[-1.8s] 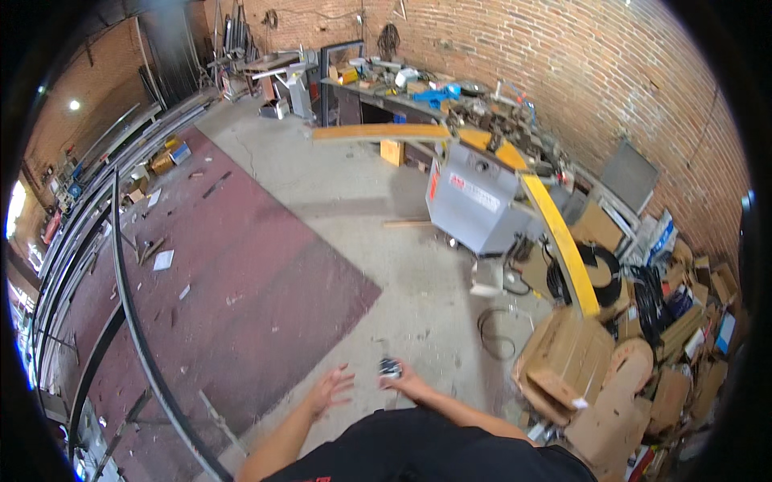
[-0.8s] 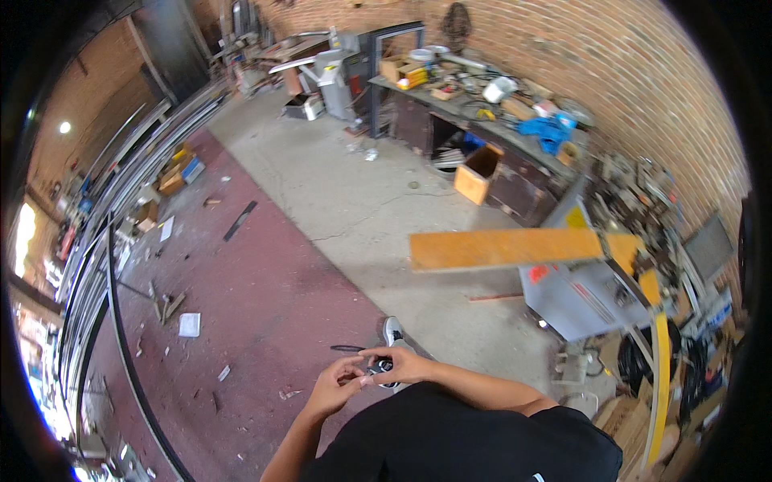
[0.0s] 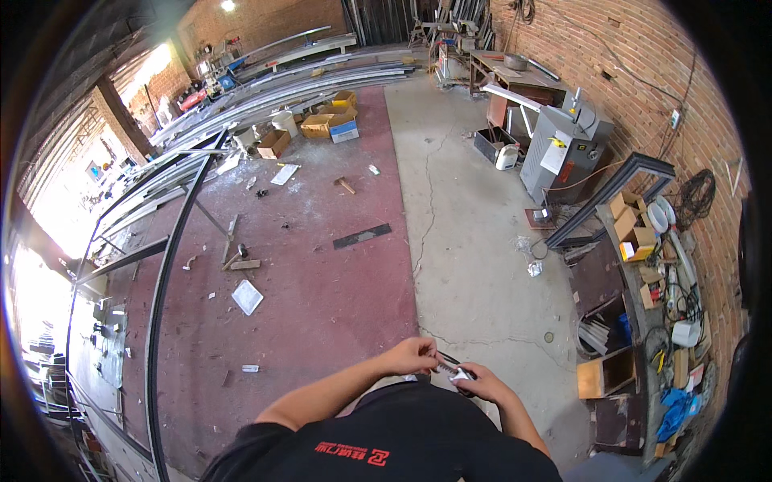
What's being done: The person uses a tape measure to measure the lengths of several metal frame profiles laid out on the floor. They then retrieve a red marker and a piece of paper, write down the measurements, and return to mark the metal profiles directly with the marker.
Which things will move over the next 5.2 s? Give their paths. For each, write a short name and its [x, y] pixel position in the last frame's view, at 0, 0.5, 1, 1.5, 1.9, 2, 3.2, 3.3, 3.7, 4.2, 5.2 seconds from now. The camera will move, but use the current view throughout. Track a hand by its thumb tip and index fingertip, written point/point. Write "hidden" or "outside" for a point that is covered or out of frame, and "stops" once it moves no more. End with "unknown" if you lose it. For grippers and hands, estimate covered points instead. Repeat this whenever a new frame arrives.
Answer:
tape measure: [462, 377] [538, 281] [558, 220] [556, 187] [531, 173] [533, 175] [475, 190] [464, 195] [400, 216] [295, 217] [191, 254]
left hand: [436, 364]/[431, 361] [416, 178]/[416, 180] [454, 139]/[454, 143] [503, 132]/[503, 142] [482, 144]/[481, 152] [464, 164]/[464, 172] [447, 287]/[449, 296] [426, 262]/[426, 268] [367, 265]/[377, 261] [273, 340]/[284, 332] [154, 356]/[162, 362]
right hand: [454, 385]/[453, 373] [520, 290]/[521, 298] [544, 239]/[549, 249] [545, 195]/[550, 207] [525, 162]/[529, 178] [526, 165]/[530, 181] [467, 193]/[474, 193] [456, 199]/[463, 199] [401, 227]/[407, 225] [300, 229]/[309, 224] [189, 259]/[193, 254]

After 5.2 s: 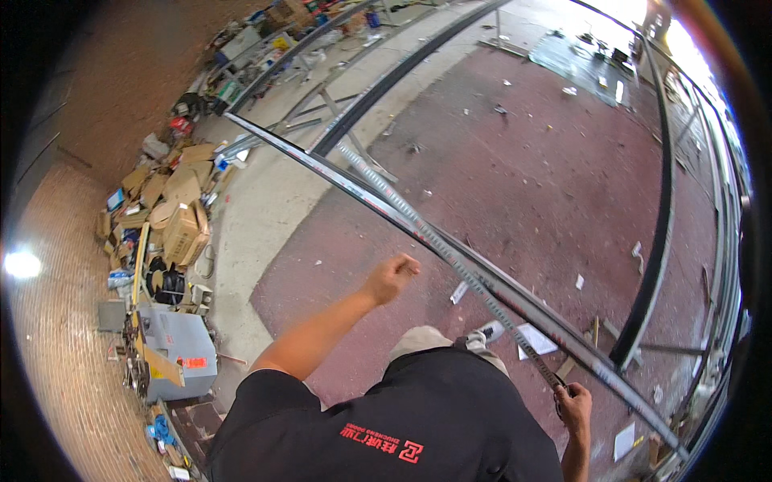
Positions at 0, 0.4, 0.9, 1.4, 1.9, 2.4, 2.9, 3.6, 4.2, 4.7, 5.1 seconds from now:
tape measure: [563, 395] [597, 327] [569, 337] [558, 323] [548, 328] [547, 312] [550, 305] [539, 308] [465, 321] [452, 339] [456, 382]
long black profile strip: [507, 284] [507, 284] [454, 258] [451, 258] [472, 269] [503, 226] [468, 146] [272, 245] [287, 322] [354, 289] [398, 303]
left hand: [419, 269]/[416, 269] [440, 258]/[439, 228] [445, 258]/[424, 243] [447, 256]/[424, 247] [440, 253]/[431, 248] [450, 216]/[439, 208] [412, 175]/[389, 175] [289, 267]/[290, 281] [294, 335]/[287, 339] [331, 305]/[334, 297] [358, 300]/[367, 295]
right hand: [558, 389]/[561, 396] [590, 318]/[594, 329] [566, 316]/[566, 334] [556, 307]/[556, 323] [546, 315]/[548, 326] [541, 301]/[544, 311] [545, 289]/[539, 301] [543, 281]/[536, 301] [464, 294]/[464, 314] [450, 319]/[451, 336] [460, 367]/[458, 376]

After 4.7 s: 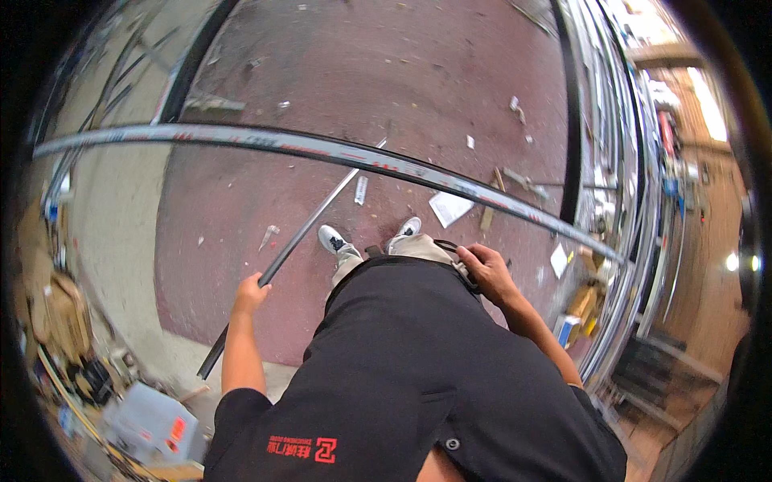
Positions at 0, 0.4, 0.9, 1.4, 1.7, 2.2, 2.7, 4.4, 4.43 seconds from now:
tape measure: [467, 268] [474, 298] [501, 335] [491, 379] [465, 411] [459, 418] [459, 412] [507, 314] [505, 312]
long black profile strip: [283, 257] [339, 246] [423, 263] [524, 260] [531, 263] [529, 266] [527, 264] [523, 300] [523, 300]
left hand: [268, 289]/[263, 277] [296, 266]/[300, 254] [375, 272]/[369, 258] [504, 265]/[503, 253] [513, 274]/[514, 261] [502, 274]/[499, 262] [488, 277]/[480, 267] [498, 314]/[497, 305] [498, 311]/[497, 302]
right hand: [460, 250]/[458, 263] [474, 284]/[468, 291] [505, 325]/[495, 329] [497, 372]/[488, 378] [471, 402]/[462, 409] [464, 409]/[456, 415] [464, 403]/[456, 410] [507, 323]/[517, 297] [505, 320]/[514, 294]

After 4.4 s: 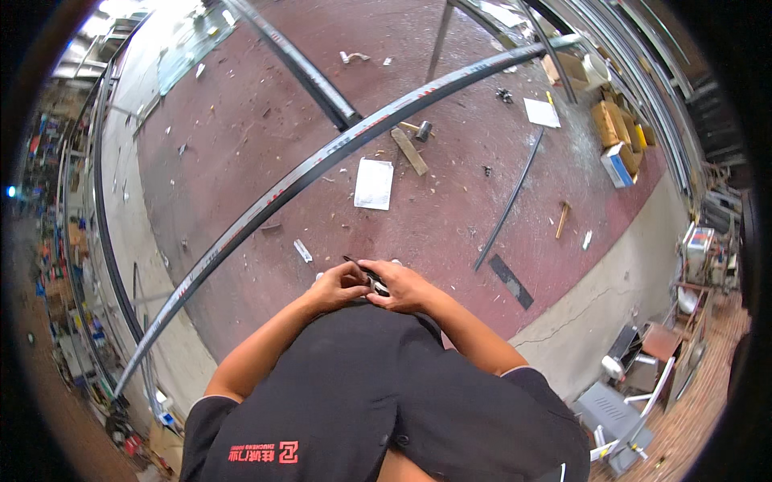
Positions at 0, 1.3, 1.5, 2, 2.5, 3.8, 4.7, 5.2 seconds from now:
tape measure: [378, 284] [320, 127] [338, 109] [348, 103] [374, 116] [429, 116] [435, 136] [458, 152]
left hand: [366, 290]/[362, 282] [185, 285]/[195, 283] [179, 300]/[189, 299] [179, 305]/[187, 304] [189, 311]/[195, 314] [172, 325]/[175, 329] [165, 331]/[167, 336] [160, 335]/[160, 340]
right hand: [373, 297]/[366, 260] [369, 124]/[382, 112] [394, 115]/[405, 103] [381, 116]/[392, 107] [373, 130]/[387, 120] [393, 120]/[421, 104] [389, 122]/[407, 110] [390, 118]/[401, 109]

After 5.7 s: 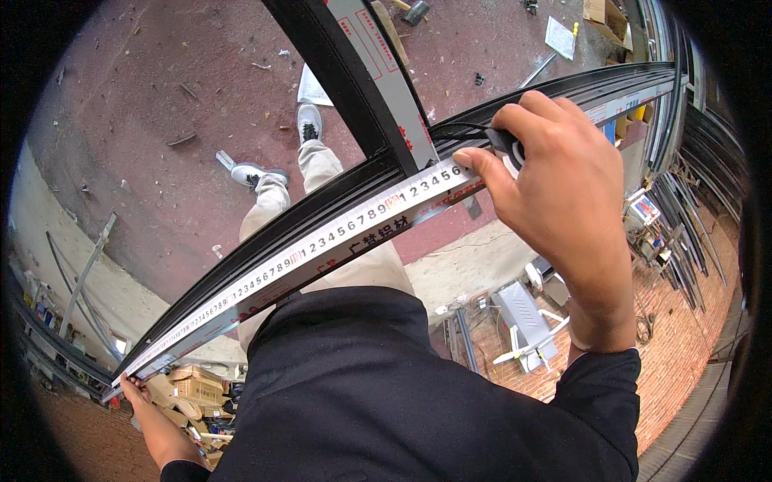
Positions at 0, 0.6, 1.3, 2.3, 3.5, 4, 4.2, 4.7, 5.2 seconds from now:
tape measure: [507, 145] [495, 138] [231, 326] [301, 358] [212, 399] [167, 405] [151, 407] [113, 408] [104, 408]
left hand: [122, 370]/[128, 379] [124, 364]/[130, 372] [173, 403]/[170, 394] [293, 361]/[294, 359] [208, 399]/[209, 396] [185, 395]/[187, 392] [170, 394]/[171, 391] [117, 412]/[102, 396] [110, 411]/[96, 395]
right hand: [479, 155]/[511, 143] [473, 153]/[507, 142] [244, 361]/[231, 295] [208, 373]/[199, 355] [140, 401]/[136, 394] [116, 406]/[114, 402] [111, 402]/[109, 399] [112, 408]/[111, 404] [106, 410]/[104, 405]

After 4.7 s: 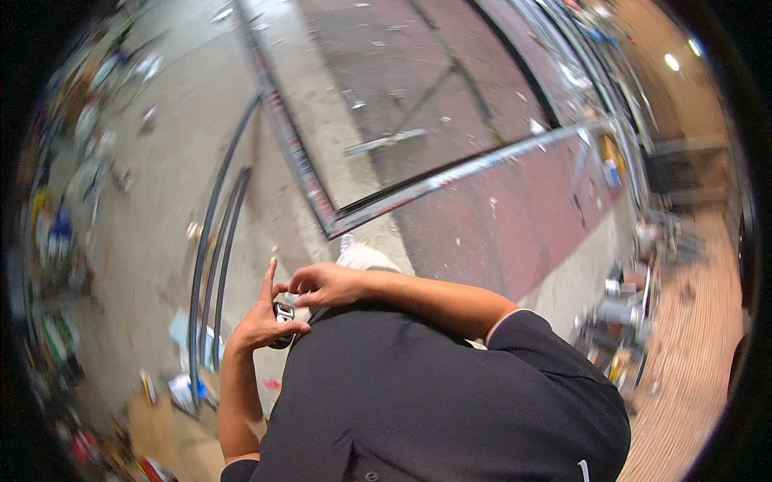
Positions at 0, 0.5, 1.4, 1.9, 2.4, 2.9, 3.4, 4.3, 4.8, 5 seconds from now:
tape measure: [282, 318] [321, 250] [279, 277] [265, 285] [257, 303] [260, 314] [263, 316] stops
left hand: [308, 331]/[272, 262] [343, 268]/[329, 202] [283, 263]/[278, 283] [269, 269]/[262, 288] [285, 255]/[276, 274] stops
right hand: [299, 305]/[298, 297] [340, 246]/[340, 235] [484, 144]/[478, 154] [516, 153]/[515, 161] [528, 147]/[531, 153] stops

